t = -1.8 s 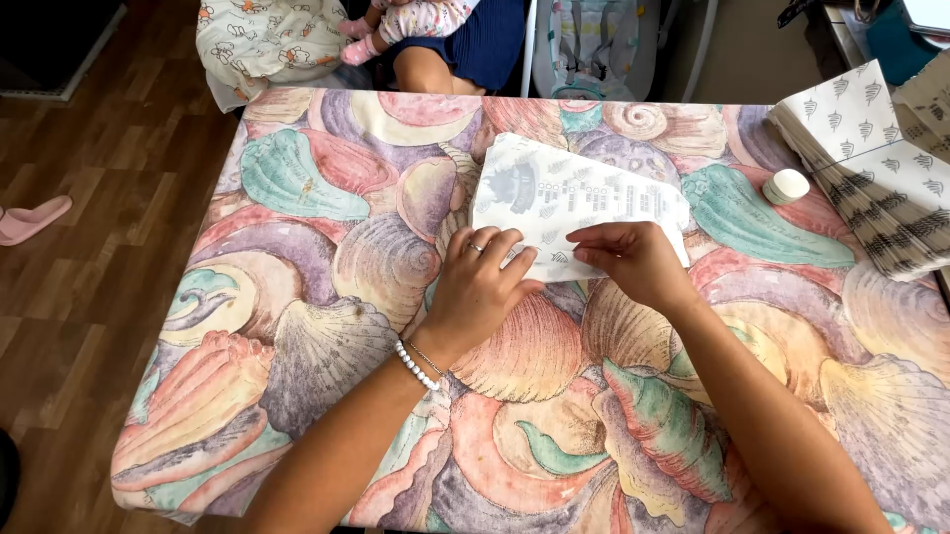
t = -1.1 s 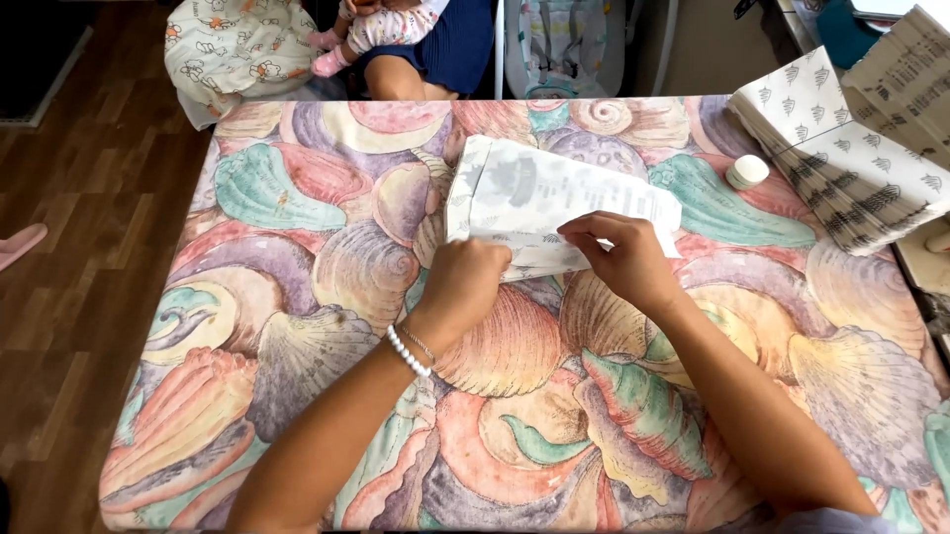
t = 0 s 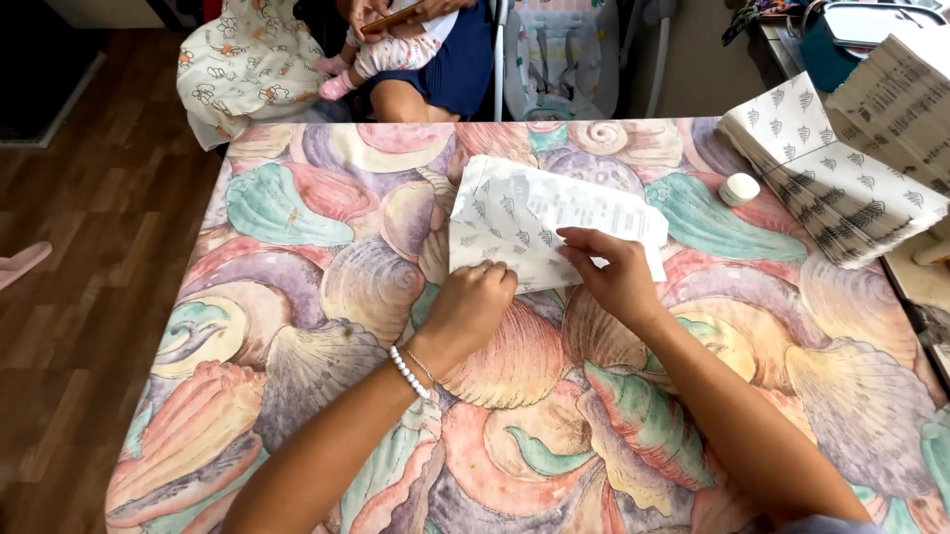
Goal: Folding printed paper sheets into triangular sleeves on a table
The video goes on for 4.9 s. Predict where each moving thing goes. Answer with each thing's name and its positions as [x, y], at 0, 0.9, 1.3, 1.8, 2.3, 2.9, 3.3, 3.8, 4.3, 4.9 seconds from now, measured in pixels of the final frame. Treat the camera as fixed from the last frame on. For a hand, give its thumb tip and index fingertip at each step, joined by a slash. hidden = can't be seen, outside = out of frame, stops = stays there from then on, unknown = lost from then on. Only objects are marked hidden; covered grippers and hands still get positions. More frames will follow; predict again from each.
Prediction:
small bunch of printed white paper sheets: [546, 220] [548, 211] [613, 292] [567, 392] [590, 385] [574, 390] [581, 375] [582, 366] [577, 372] [572, 374]
left hand: [503, 288]/[509, 288] [533, 271]/[511, 249] [491, 319]/[488, 364] [504, 380]/[506, 350] [484, 402]/[480, 403] [473, 394]/[469, 393] [474, 394]/[474, 389] [478, 386]/[480, 377] [479, 382]/[474, 369] [481, 379]/[475, 371]
right hand: [564, 252]/[559, 234] [569, 229]/[565, 217] [636, 365]/[623, 378] [671, 402]/[731, 297] [651, 416]/[661, 393] [674, 403]/[717, 345] [671, 402]/[722, 340] [667, 393]/[718, 334] [672, 390]/[719, 335] [681, 387]/[715, 344]

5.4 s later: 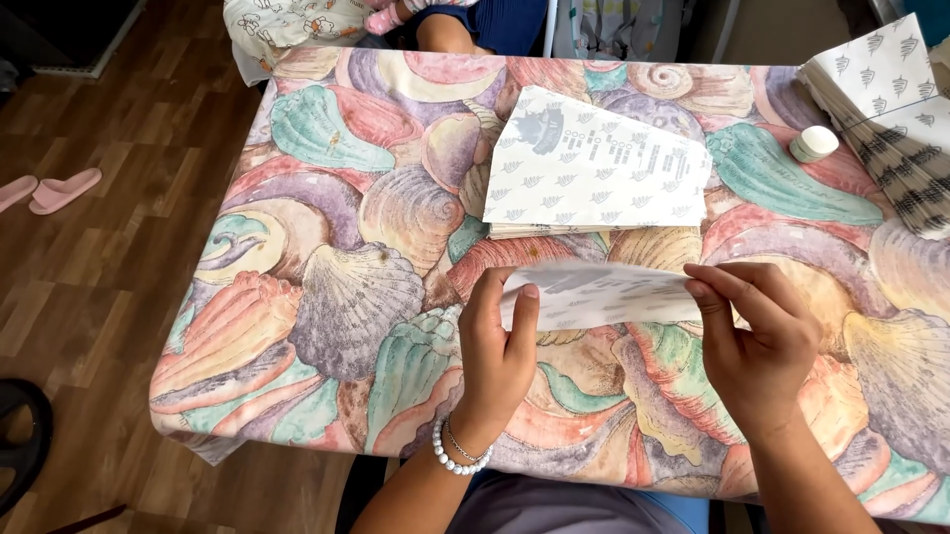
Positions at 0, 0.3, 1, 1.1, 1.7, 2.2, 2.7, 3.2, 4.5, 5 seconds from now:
small bunch of printed white paper sheets: [609, 295] [620, 302] [622, 335] [625, 340] [630, 377] [629, 371] [632, 365] [627, 368] [639, 350] [631, 345]
left hand: [528, 287]/[526, 285] [534, 305]/[538, 298] [526, 336]/[534, 335] [525, 336]/[527, 353] [541, 286]/[551, 286] [555, 278]/[533, 230] [527, 368]/[525, 332] [515, 369]/[520, 330] [498, 392]/[507, 395] [552, 317]/[535, 268]
right hand: [699, 278]/[694, 266] [708, 279]/[705, 285] [690, 309]/[684, 300] [692, 306]/[686, 294] [631, 299]/[629, 304] [641, 298]/[634, 298] [656, 298]/[648, 297] [647, 294]/[643, 297] [678, 281]/[675, 283] [673, 284]/[667, 286]

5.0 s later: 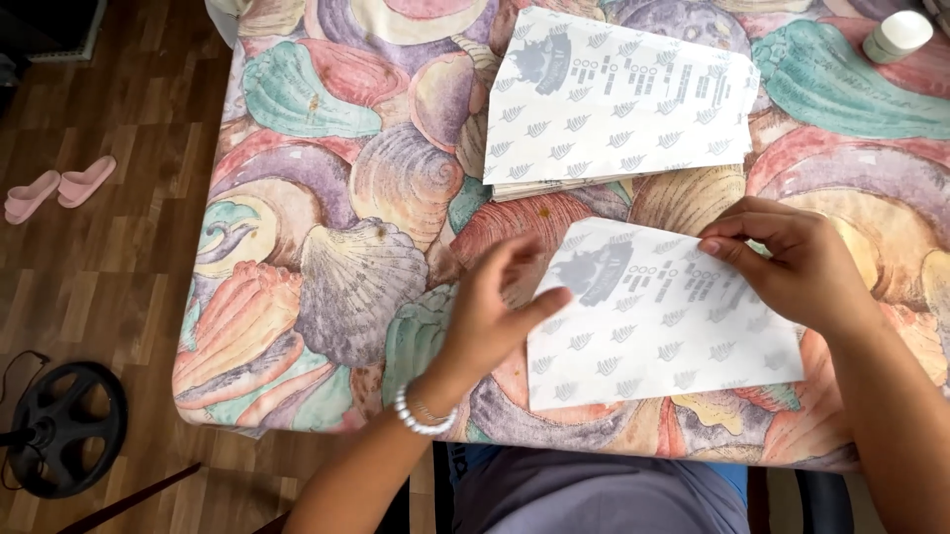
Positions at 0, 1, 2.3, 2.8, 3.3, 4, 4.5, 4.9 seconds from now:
small bunch of printed white paper sheets: [661, 314] [670, 284] [671, 349] [678, 367] [684, 371] [675, 376] [678, 371] [672, 377]
left hand: [565, 298]/[544, 240] [549, 303]/[558, 297] [567, 354]/[577, 348] [556, 288]/[564, 269] [563, 282]/[563, 284] [575, 286]/[570, 292] [572, 282]/[557, 299] [526, 298]/[544, 279]
right hand: [709, 242]/[702, 245] [793, 298]/[852, 236] [738, 283]/[736, 292] [644, 275]/[641, 275] [644, 278]/[643, 274] [667, 297]/[673, 310] [663, 304]/[682, 324] [668, 306]/[674, 318]

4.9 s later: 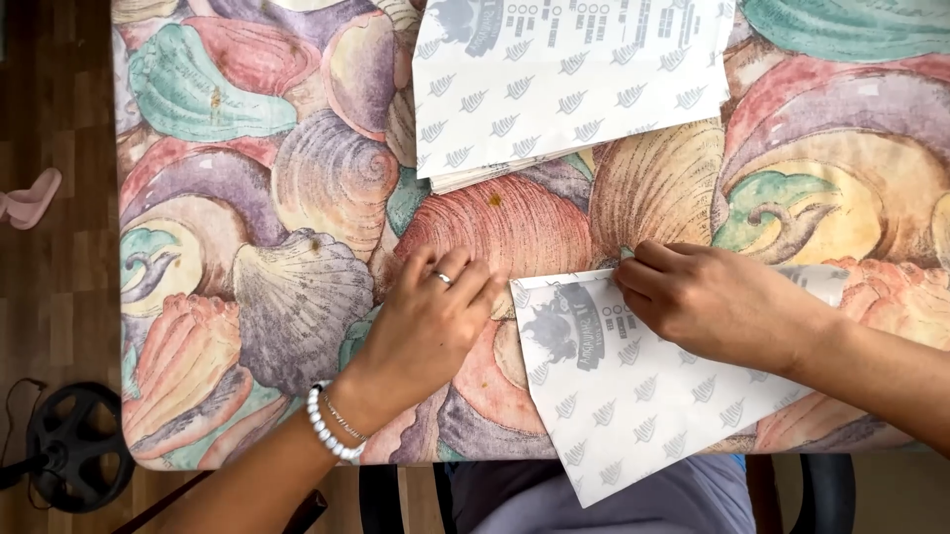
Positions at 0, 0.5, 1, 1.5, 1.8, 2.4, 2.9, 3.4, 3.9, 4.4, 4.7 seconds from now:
small bunch of printed white paper sheets: [656, 368] [662, 367] [677, 367] [676, 367] [677, 367] [673, 366] [679, 368] [685, 362] [689, 371] [686, 354] [679, 359]
left hand: [483, 302]/[502, 275] [608, 332]/[616, 266] [616, 325]/[620, 255] [616, 329]/[635, 264] [615, 335]/[631, 264] [620, 329]/[656, 266] [653, 316]/[693, 260] [679, 321]/[712, 263] [680, 315]/[716, 255] [684, 299]/[718, 258] [681, 290]/[706, 248]
right hand: [647, 288]/[655, 300] [659, 287]/[659, 281] [764, 278]/[746, 265] [774, 271]/[758, 283] [768, 276]/[761, 290] [756, 283]/[698, 253] [785, 269]/[807, 285] [895, 277]/[848, 289] [782, 293]/[736, 255] outside/[941, 235] outside

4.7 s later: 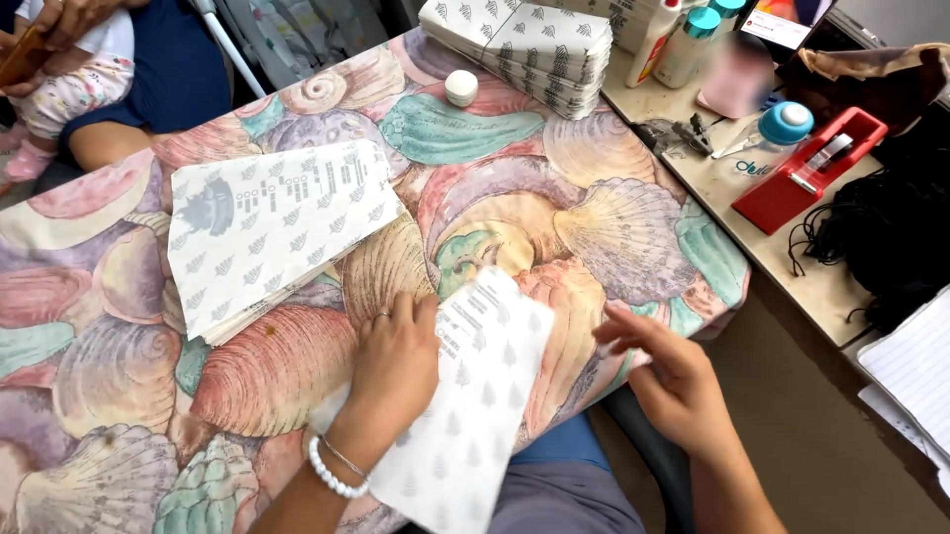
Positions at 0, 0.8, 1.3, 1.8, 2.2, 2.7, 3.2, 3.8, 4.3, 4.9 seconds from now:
small bunch of printed white paper sheets: [453, 393] [384, 328] [415, 329] [414, 331] [419, 337] [383, 355] [316, 430] [314, 443] [382, 385] [437, 389]
left hand: [432, 341]/[431, 304] [305, 373]/[314, 348] [309, 396]/[322, 379] [313, 395]/[321, 397] [315, 401]/[322, 386] [328, 409]/[334, 381] [339, 430]/[338, 420] [331, 433]/[333, 427] [312, 429]/[319, 409] [240, 459]/[156, 373]
right hand: [645, 369]/[607, 312] [459, 342]/[455, 307] [482, 347]/[485, 333] [485, 349]/[487, 340] [485, 354]/[488, 342] [407, 366]/[400, 295] [229, 432]/[204, 394] [224, 449]/[213, 420] [441, 393]/[386, 227] [446, 360]/[407, 333]

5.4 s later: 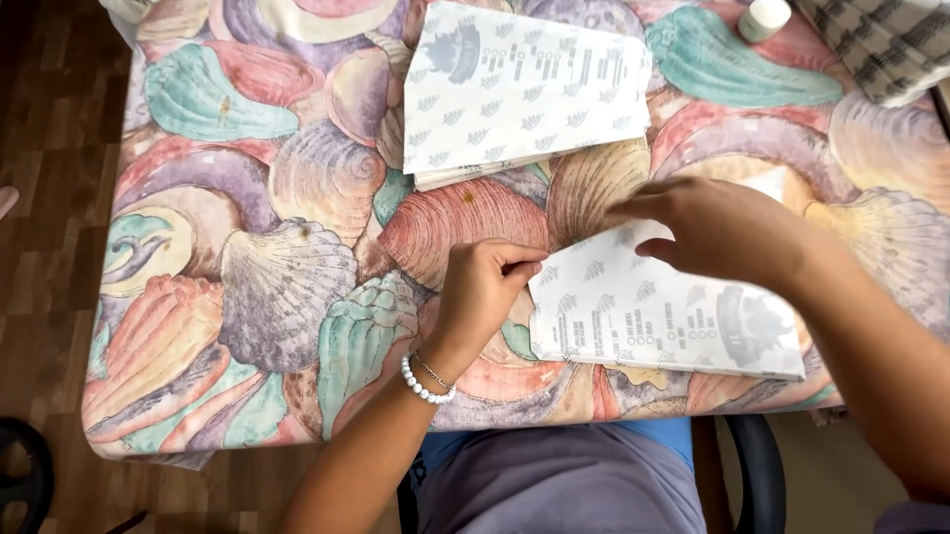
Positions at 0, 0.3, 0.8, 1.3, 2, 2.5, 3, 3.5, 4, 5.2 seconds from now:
small bunch of printed white paper sheets: [675, 297] [670, 286] [672, 291] [688, 306] [655, 309] [665, 277] [660, 267] [639, 283] [650, 305] [643, 311]
left hand: [541, 266]/[546, 252] [534, 268]/[543, 255] [541, 272]/[545, 251] [553, 289]/[565, 281] [514, 281]/[500, 258] [529, 299]/[525, 268] [508, 279]/[506, 253] [506, 280]/[513, 270] [521, 349]/[535, 346] [523, 363]/[525, 359]
right hand: [637, 248]/[602, 212] [582, 430]/[567, 392] [568, 436]/[566, 385] [575, 431]/[573, 383] [767, 296]/[780, 227] [741, 298]/[772, 227] [740, 295]/[772, 220] [598, 410]/[595, 378] [545, 425]/[545, 375] [602, 363]/[583, 346]

